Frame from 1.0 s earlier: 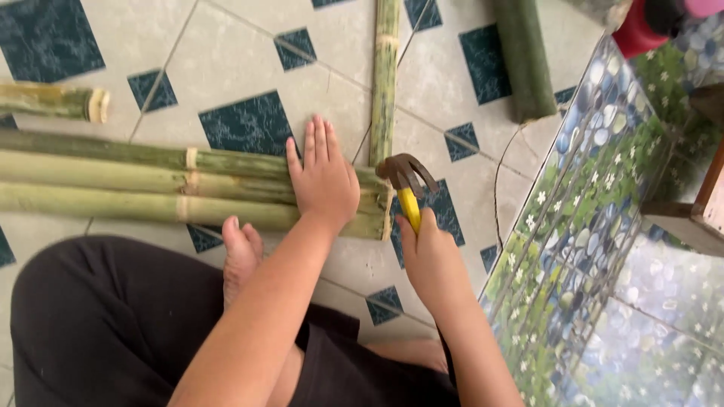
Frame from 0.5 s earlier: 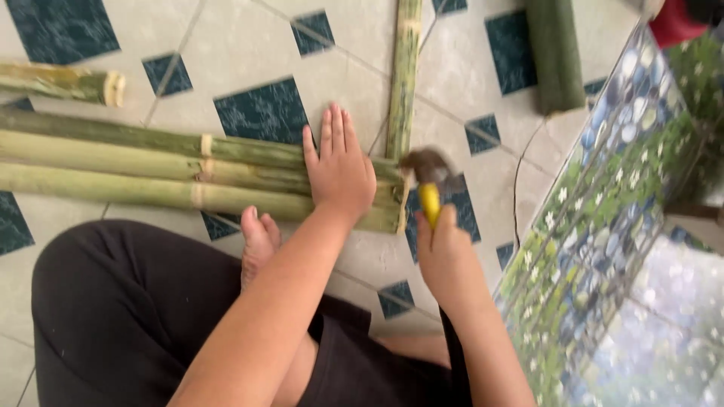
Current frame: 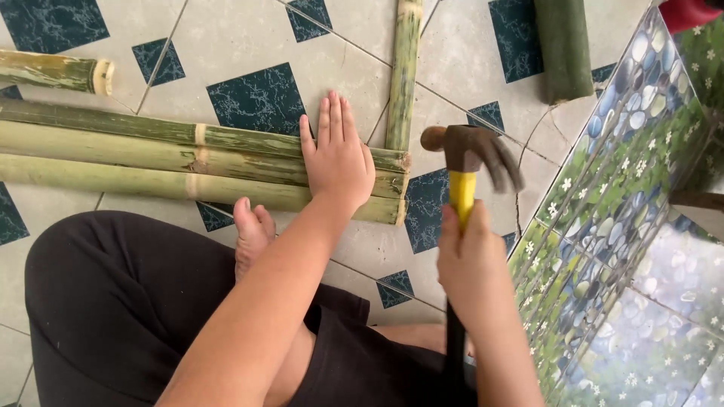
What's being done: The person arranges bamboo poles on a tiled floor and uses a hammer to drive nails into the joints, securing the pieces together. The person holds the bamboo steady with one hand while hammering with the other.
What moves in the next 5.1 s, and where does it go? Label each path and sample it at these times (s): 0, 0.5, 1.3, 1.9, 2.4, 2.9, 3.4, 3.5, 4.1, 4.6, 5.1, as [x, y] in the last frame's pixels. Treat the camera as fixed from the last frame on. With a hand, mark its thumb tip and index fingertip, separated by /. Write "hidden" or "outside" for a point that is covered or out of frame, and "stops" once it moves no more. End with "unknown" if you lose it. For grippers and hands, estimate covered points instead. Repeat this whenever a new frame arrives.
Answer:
claw hammer with yellow and black handle: [462, 220] [470, 215] [488, 183] stops
dark green split bamboo slat: [195, 133] [195, 133] [195, 133] [195, 133] [195, 133] [195, 133] [179, 147] [172, 149] [166, 163] [173, 158] [173, 161]
left hand: [356, 140]/[345, 102] [355, 138]/[345, 102] [342, 174]/[350, 132] [324, 223]/[345, 154] [328, 220]/[351, 145] [322, 213]/[347, 145] [342, 165]/[318, 167] [342, 168]/[314, 173] [340, 180]/[314, 176] [349, 182]/[327, 173] [345, 172]/[332, 166]
right hand: [448, 211]/[454, 231] [453, 203]/[463, 223] [389, 236]/[427, 211] [389, 242]/[426, 220] [384, 245]/[423, 221] [382, 248]/[422, 224] stops

